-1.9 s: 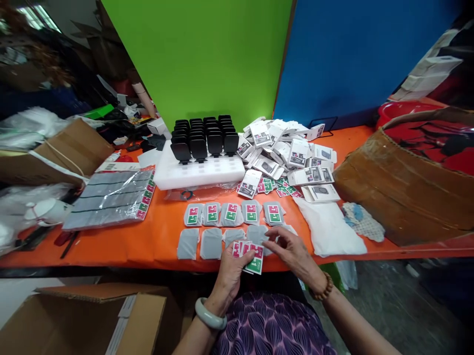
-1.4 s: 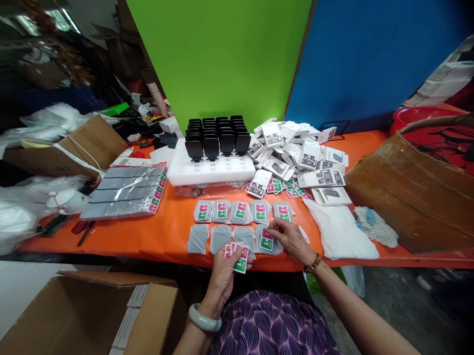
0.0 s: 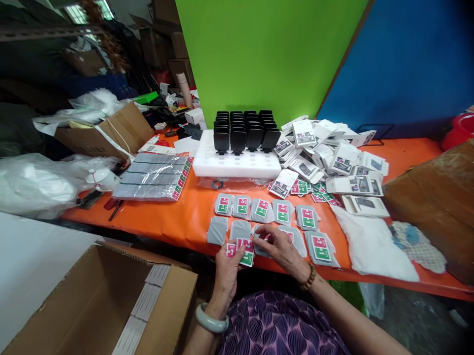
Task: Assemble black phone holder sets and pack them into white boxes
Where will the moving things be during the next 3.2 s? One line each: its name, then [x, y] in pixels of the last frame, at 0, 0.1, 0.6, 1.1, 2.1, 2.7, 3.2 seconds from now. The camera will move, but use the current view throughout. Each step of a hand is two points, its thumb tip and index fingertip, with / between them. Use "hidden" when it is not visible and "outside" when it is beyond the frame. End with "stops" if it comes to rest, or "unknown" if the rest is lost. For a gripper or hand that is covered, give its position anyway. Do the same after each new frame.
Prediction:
stack of pink and green wipe packets: [240, 252] [236, 253] [218, 262] [213, 264] [277, 232] [318, 196] hidden
pink and green wipe packet: hidden [245, 253] [239, 236] [240, 234] stops
pink and green wipe packet: hidden hidden hidden [221, 244] [215, 229] stops
left hand: [248, 245]/[241, 242] [244, 243]/[240, 243] [223, 252]/[221, 253] [214, 252]/[219, 252] [258, 236]/[253, 239] [256, 226]/[250, 229] [215, 160]/[214, 159]
right hand: [254, 239]/[256, 238] [247, 245]/[253, 248] [245, 229]/[244, 229] [220, 237]/[224, 237] [277, 225]/[279, 225] [315, 183]/[315, 182] [257, 146]/[256, 144]

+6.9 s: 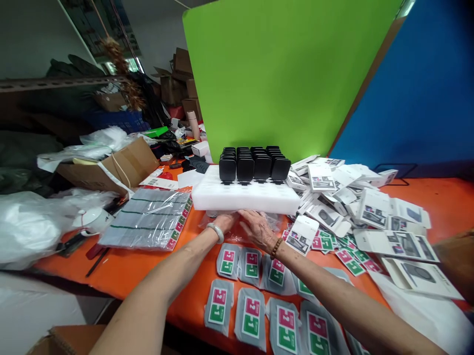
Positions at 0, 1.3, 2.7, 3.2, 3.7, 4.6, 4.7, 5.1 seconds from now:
bunch of teal and white rings: hidden [222, 228] [213, 239] [230, 256] [232, 256] [230, 262] [230, 263] [234, 267]
left hand: [242, 221]/[244, 214] [209, 220]/[211, 210] [201, 238]/[198, 228] [224, 256]/[219, 249] [222, 256]/[220, 247] [223, 260]/[219, 251] [228, 262]/[221, 251] [238, 258]/[236, 257]
right hand: [243, 222]/[236, 214] [244, 242]/[240, 233] [244, 254]/[243, 252] [238, 243]/[240, 241] [245, 234]/[244, 229] [241, 258]/[246, 257] [242, 265]/[246, 262] [243, 269]/[242, 257]

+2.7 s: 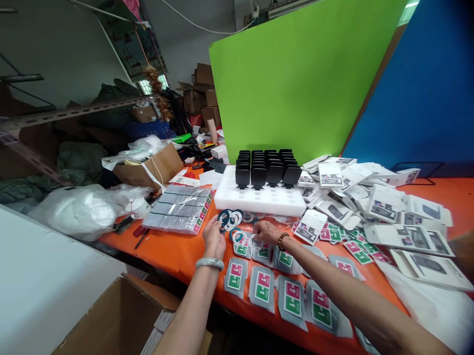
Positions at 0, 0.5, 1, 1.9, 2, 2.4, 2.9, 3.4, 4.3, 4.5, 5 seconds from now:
bunch of teal and white rings: [231, 223] [245, 239] [246, 240] [245, 243] [245, 244] [249, 246] [249, 247] [247, 247] [243, 244] [248, 250] [241, 260]
left hand: [222, 222]/[219, 213] [240, 239]/[236, 233] [238, 239]/[236, 232] [239, 241]/[236, 235] [243, 242]/[237, 234] [252, 239]/[250, 239] [253, 243]/[249, 239] [248, 245]/[244, 239] [244, 244]/[240, 235] [252, 246]/[247, 237] [243, 247]/[243, 245]
right hand: [257, 239]/[256, 237] [252, 230]/[254, 229] [258, 222]/[257, 219] [255, 240]/[259, 239] [255, 245]/[258, 243] [256, 248]/[255, 239] [258, 240]/[255, 239] [259, 257]/[254, 246] [258, 249]/[263, 249] [258, 250]/[261, 249] [247, 255]/[249, 248]

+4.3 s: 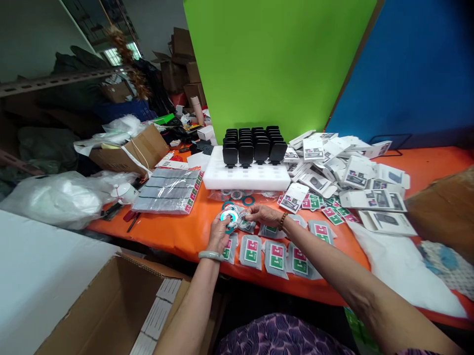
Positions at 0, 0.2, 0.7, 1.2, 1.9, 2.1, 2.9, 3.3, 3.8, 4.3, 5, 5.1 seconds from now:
bunch of teal and white rings: [232, 218] [236, 221] [231, 231] [261, 262] [302, 271] [303, 265] [298, 260] [287, 255] [278, 254] [267, 252] [258, 251] [257, 251]
white-backed ring: hidden hidden hidden [255, 238] [327, 230] stops
white-backed ring: hidden hidden hidden hidden hidden hidden [298, 249] [297, 232] [294, 224] stops
white-backed ring: hidden hidden hidden hidden hidden hidden hidden hidden hidden [274, 240] [276, 224] [274, 223]
left hand: [233, 217]/[229, 210] [240, 218]/[236, 211] [232, 220]/[233, 219] [263, 244]/[264, 243] [311, 253]/[303, 252] [308, 249]/[305, 249] [309, 250]/[301, 249] [297, 248]/[286, 247] [287, 246]/[277, 245] [277, 242]/[268, 243] [265, 243]/[259, 243] [264, 244]/[257, 244]
right hand: [246, 219]/[251, 219] [246, 220]/[249, 220] [235, 225]/[238, 220] [253, 238]/[257, 234] [329, 221]/[332, 224] [323, 223]/[330, 225] [309, 246]/[315, 250] [303, 227]/[306, 230] [296, 225]/[299, 229] [274, 236]/[279, 237] [276, 219]/[280, 223] [274, 217]/[278, 221]

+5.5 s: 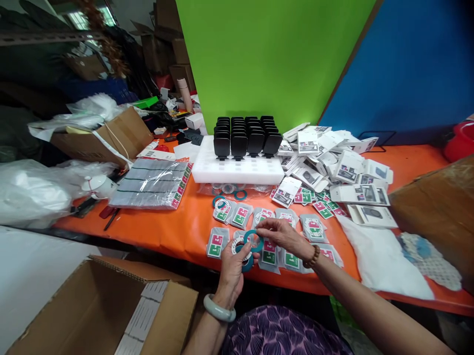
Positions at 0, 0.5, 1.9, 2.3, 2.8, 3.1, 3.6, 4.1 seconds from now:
bunch of teal and white rings: [244, 250] [224, 248] hidden hidden hidden hidden [197, 221] [189, 254]
teal ring: [253, 241] [241, 217] stops
white-backed ring: [222, 206] [222, 206] [225, 195] [224, 208] [226, 209] [225, 206] [224, 231] [215, 243]
left hand: [255, 240]/[247, 239] [231, 237]/[224, 226] [218, 217]/[217, 208] [217, 217]/[218, 214] [219, 212]/[217, 215] [221, 213]/[218, 214] [200, 210]/[201, 210] [190, 242]/[193, 240]
right hand: [257, 231]/[259, 232] [242, 212]/[243, 211] [224, 193]/[228, 195] [225, 203]/[230, 206] [228, 204]/[229, 207] [226, 201]/[228, 203] [223, 224]/[225, 225] [219, 235]/[218, 236]

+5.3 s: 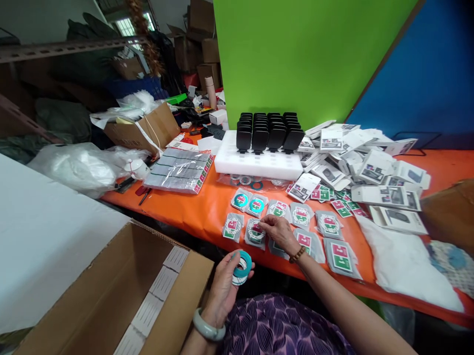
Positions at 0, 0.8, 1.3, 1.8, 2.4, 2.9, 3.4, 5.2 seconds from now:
bunch of teal and white rings: [240, 267] [265, 263] [270, 259] [282, 263] [304, 264] [313, 271] [311, 268] [251, 180]
teal ring: [243, 261] [280, 250] [280, 238] stops
teal ring: hidden hidden [273, 254] [312, 241] [307, 240] stops
white-backed ring: hidden hidden hidden [283, 262] [305, 260] [332, 264] [347, 249] hidden
left hand: [243, 253]/[243, 253] [275, 249]/[270, 249] [276, 246]/[272, 247] [290, 247]/[283, 251] [317, 252]/[305, 257] [330, 260]/[316, 262] [320, 262]/[311, 257] [252, 173]/[250, 173]
right hand: [258, 223]/[260, 228] [284, 242]/[287, 246] [287, 230]/[286, 229] [313, 235]/[316, 235] [310, 254]/[310, 259] [337, 254]/[332, 259] [353, 243]/[351, 244] [319, 248]/[313, 238]

